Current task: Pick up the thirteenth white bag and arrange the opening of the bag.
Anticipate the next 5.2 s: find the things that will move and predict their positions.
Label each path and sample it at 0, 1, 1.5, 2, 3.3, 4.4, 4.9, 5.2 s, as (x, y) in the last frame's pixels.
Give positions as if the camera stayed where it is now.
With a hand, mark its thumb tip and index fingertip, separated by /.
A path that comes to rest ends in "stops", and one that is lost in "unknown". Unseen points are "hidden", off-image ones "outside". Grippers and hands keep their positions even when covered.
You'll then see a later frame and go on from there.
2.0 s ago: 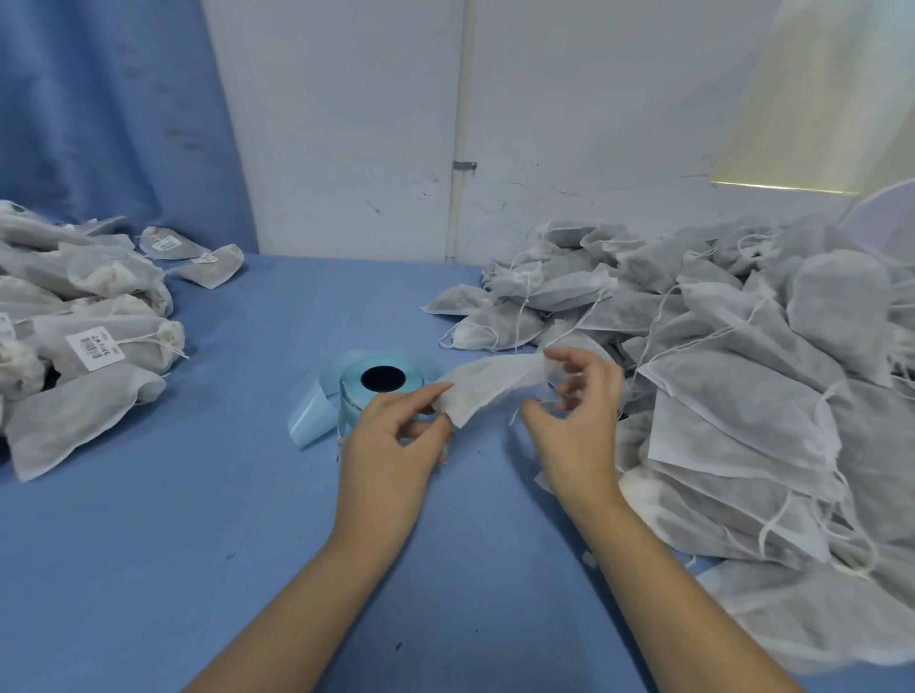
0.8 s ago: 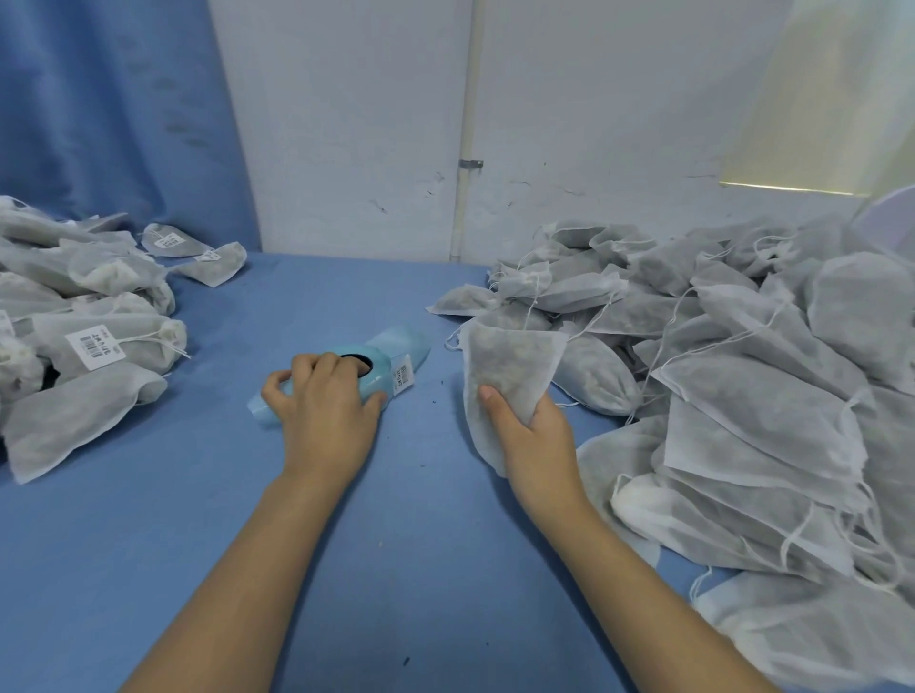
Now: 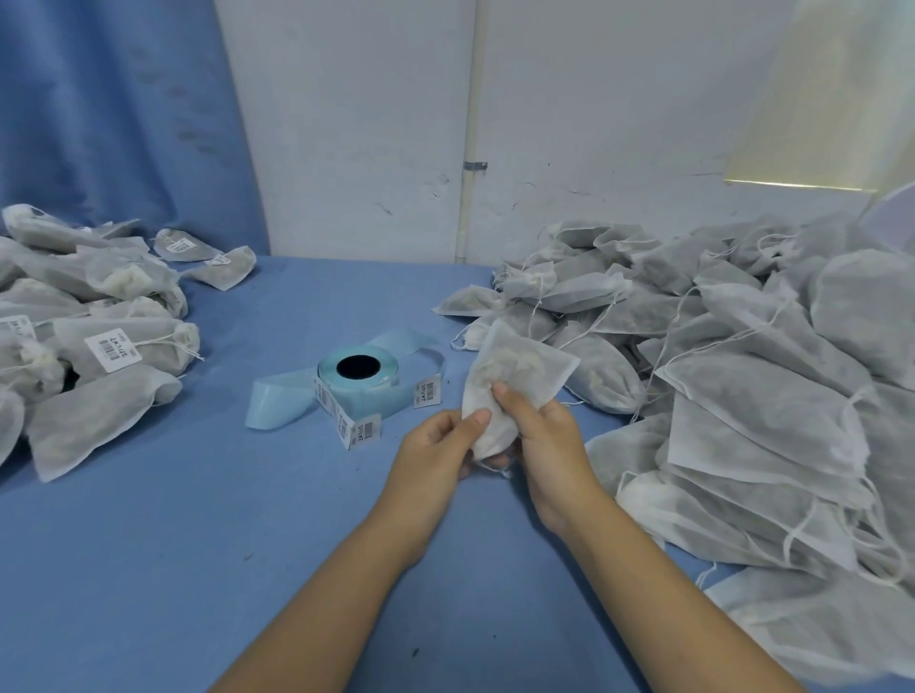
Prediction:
white drawstring bag: (515, 381) (489, 391) (507, 380) (519, 375) (514, 379) (523, 371) (520, 376) (516, 378)
left hand: (482, 412)/(490, 431) (470, 434)/(507, 390) (489, 437)/(506, 412) (475, 433)/(489, 437) (392, 414)/(396, 412) (518, 403)/(525, 400) (502, 418)/(496, 422) (488, 427)/(487, 432)
right hand: (497, 384)/(480, 392) (472, 425)/(470, 440) (522, 395)/(522, 390) (536, 384)/(523, 381) (530, 393)/(530, 393) (516, 398)/(513, 395) (529, 394)/(529, 398) (525, 405)/(526, 422)

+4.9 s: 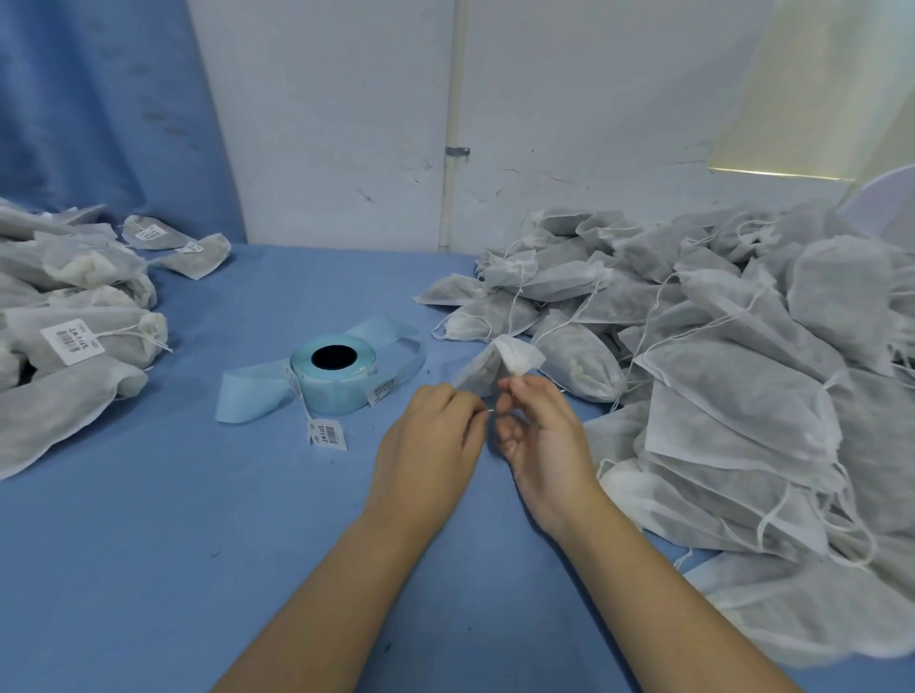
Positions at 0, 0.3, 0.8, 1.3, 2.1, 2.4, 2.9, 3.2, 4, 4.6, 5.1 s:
white drawstring bag: (499, 364) (494, 367) (466, 350) (482, 361) (496, 386) (495, 387) (480, 394) (475, 378) (474, 384) stops
left hand: (481, 408)/(475, 412) (466, 417)/(465, 422) (481, 399)/(486, 406) (494, 410)/(506, 405) (460, 390)/(465, 399) (455, 388)/(463, 396) (466, 379)/(480, 384) (475, 391)/(485, 403) (465, 389)/(475, 399) (481, 403)/(491, 407) (447, 399)/(445, 398)
right hand: (508, 383)/(508, 387) (504, 394)/(505, 412) (506, 405)/(491, 353) (511, 383)/(501, 363) (470, 396)/(466, 396) (464, 400)/(459, 401) (474, 392)/(478, 398) (492, 398)/(480, 399) (473, 396)/(476, 398) (502, 389)/(504, 393) (487, 405)/(509, 402)

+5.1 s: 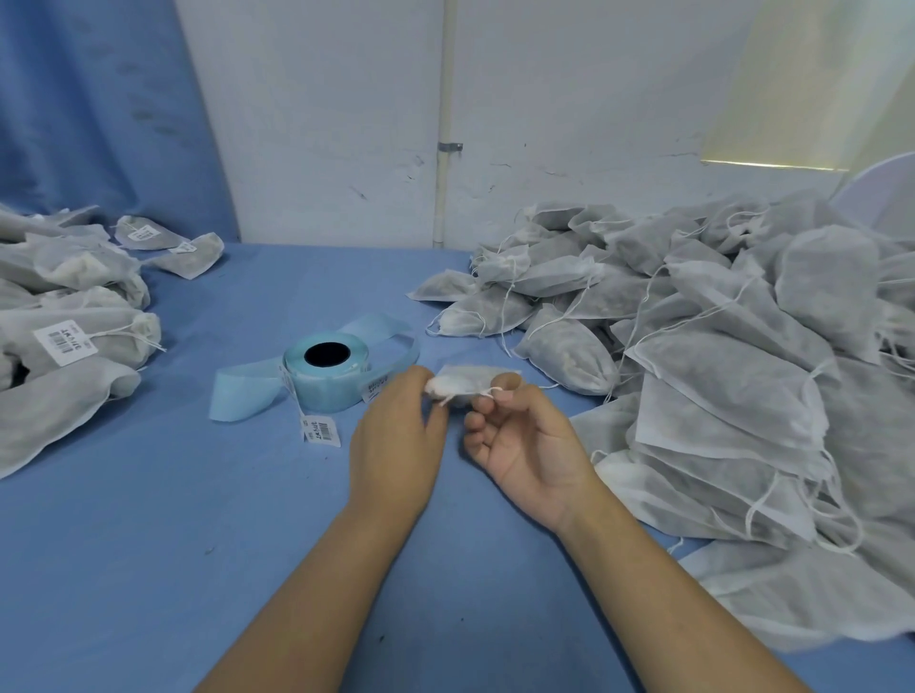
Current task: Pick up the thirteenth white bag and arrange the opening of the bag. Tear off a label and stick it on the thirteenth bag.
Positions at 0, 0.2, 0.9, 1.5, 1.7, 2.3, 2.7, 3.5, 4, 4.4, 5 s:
white drawstring bag: (469, 383) (444, 369) (454, 363) (442, 365) (442, 366) (433, 435) (423, 446) (414, 430) (428, 442) (432, 443) (415, 397)
white barcode label: (373, 387) (373, 387) (373, 387) (373, 387) (373, 387) (373, 387) (373, 387) (380, 384) (418, 379) (451, 375) (449, 392)
left hand: (439, 394)/(437, 392) (403, 370)/(405, 365) (464, 397)/(452, 364) (447, 382)/(445, 364) (446, 378)/(444, 369) (399, 421)/(412, 436) (380, 423)/(410, 416) (372, 410)/(388, 394) (395, 408)/(421, 393) (401, 433)/(439, 392) (406, 399)/(408, 369)
right hand: (479, 399)/(500, 396) (485, 389)/(504, 390) (480, 381)/(494, 383) (461, 392)/(474, 390) (462, 393)/(476, 392) (485, 414)/(471, 378) (424, 384)/(402, 362) (432, 397)/(402, 384) (445, 387)/(430, 361) (465, 368)/(456, 361) (460, 380)/(459, 376)

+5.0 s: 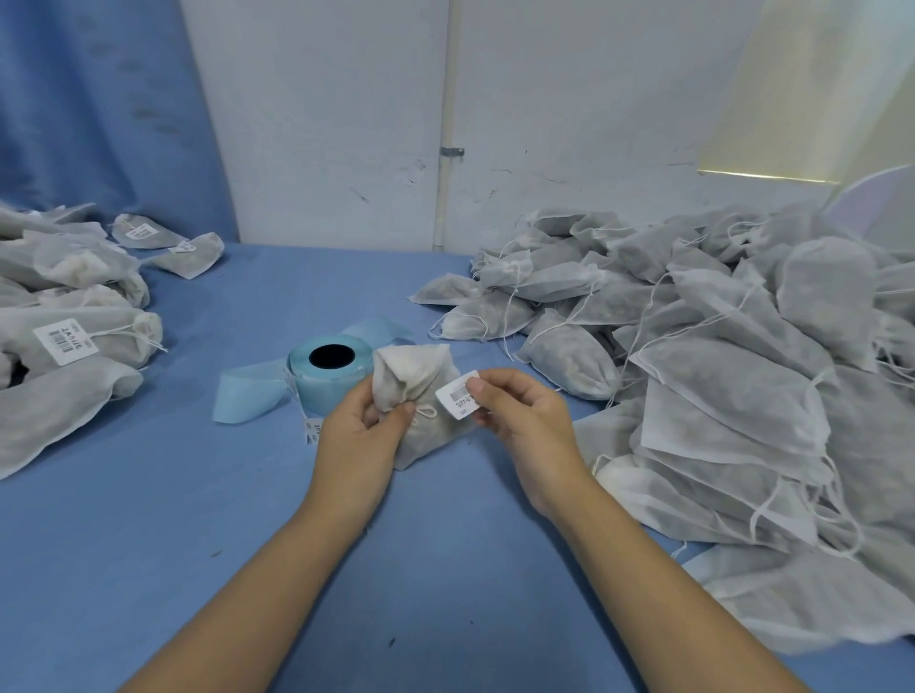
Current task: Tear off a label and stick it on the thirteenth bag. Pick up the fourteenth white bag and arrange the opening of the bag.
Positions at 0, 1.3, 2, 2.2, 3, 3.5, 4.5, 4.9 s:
white drawstring bag: (422, 400) (418, 396) (440, 382) (443, 384) (96, 218) hidden hidden hidden
white drawstring bag: (570, 357) (570, 357) (570, 357) (570, 357) (570, 357) (570, 357) (421, 347) (491, 341)
white barcode label: (459, 396) (436, 419) (444, 399) (448, 407) (92, 172) hidden hidden hidden
left hand: (412, 402)/(416, 372) (417, 400)/(423, 374) (452, 421)/(438, 367) (451, 426)/(446, 379) (327, 293)/(301, 296) (391, 331)/(400, 305) (416, 351)/(413, 340) (435, 387)/(457, 385)
right hand: (467, 384)/(466, 380) (443, 409)/(466, 337) (431, 390)/(440, 383) (449, 378)/(446, 380) (478, 371)/(473, 373) (542, 362)/(589, 350) (426, 401)/(448, 378) (481, 361)/(477, 372)

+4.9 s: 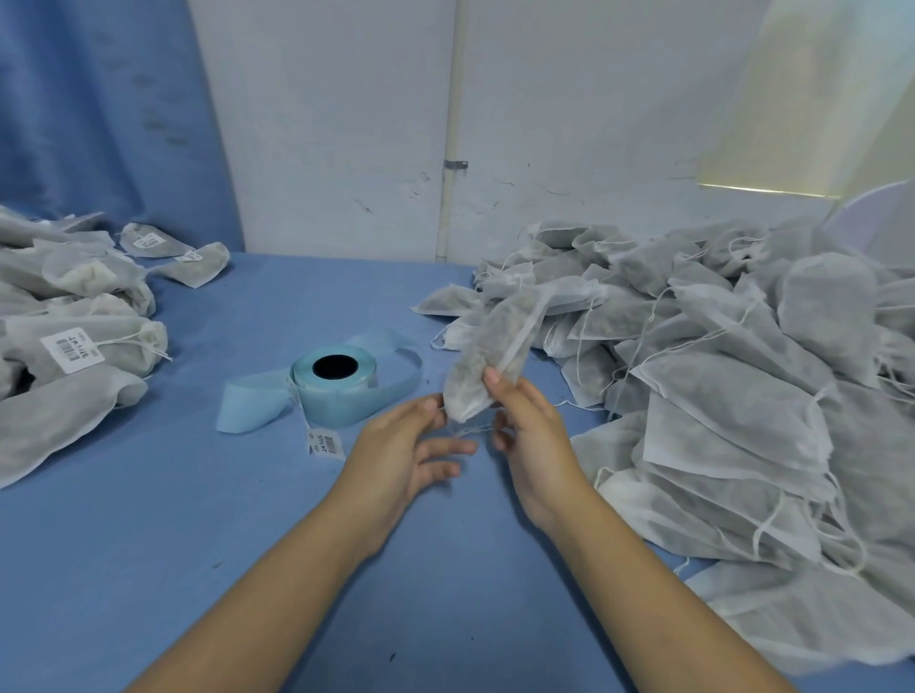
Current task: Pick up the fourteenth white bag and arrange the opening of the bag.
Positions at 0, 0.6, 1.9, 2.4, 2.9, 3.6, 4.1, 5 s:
white drawstring bag: (493, 353) (472, 380) (506, 375) (467, 389) (462, 363) (492, 396) stops
left hand: (438, 399)/(459, 397) (443, 424)/(460, 424) (441, 428)/(451, 443) (440, 449)/(442, 449) (471, 409)/(485, 392) (487, 414)/(507, 428) (463, 406)/(478, 419) (471, 414)/(486, 425)
right hand: (484, 373)/(480, 384) (489, 405)/(476, 420) (484, 395)/(479, 398) (502, 404)/(499, 424) (507, 423)/(495, 370) (503, 401)/(505, 385) (473, 423)/(474, 424) (498, 409)/(495, 412)

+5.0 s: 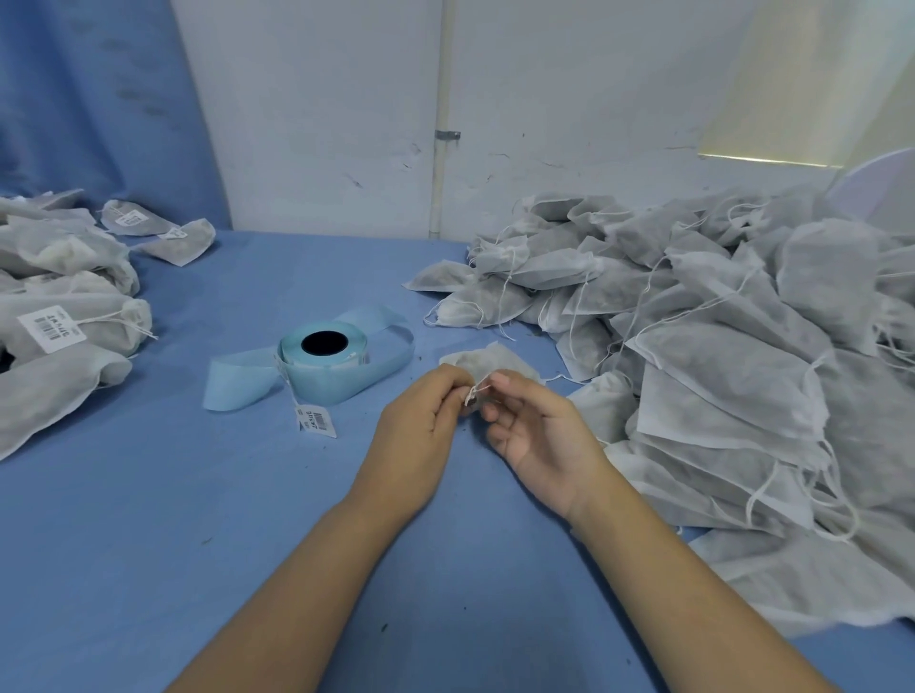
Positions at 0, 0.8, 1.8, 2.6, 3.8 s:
white drawstring bag: (488, 370) (489, 372) (491, 373) (432, 367) (418, 356)
left hand: (463, 388)/(478, 399) (454, 388)/(465, 399) (423, 430)/(469, 375) (370, 360)/(396, 329) (421, 349)/(406, 332)
right hand: (490, 382)/(486, 385) (492, 385)/(501, 392) (484, 389)/(491, 389) (453, 388)/(453, 387) (442, 391)/(446, 391)

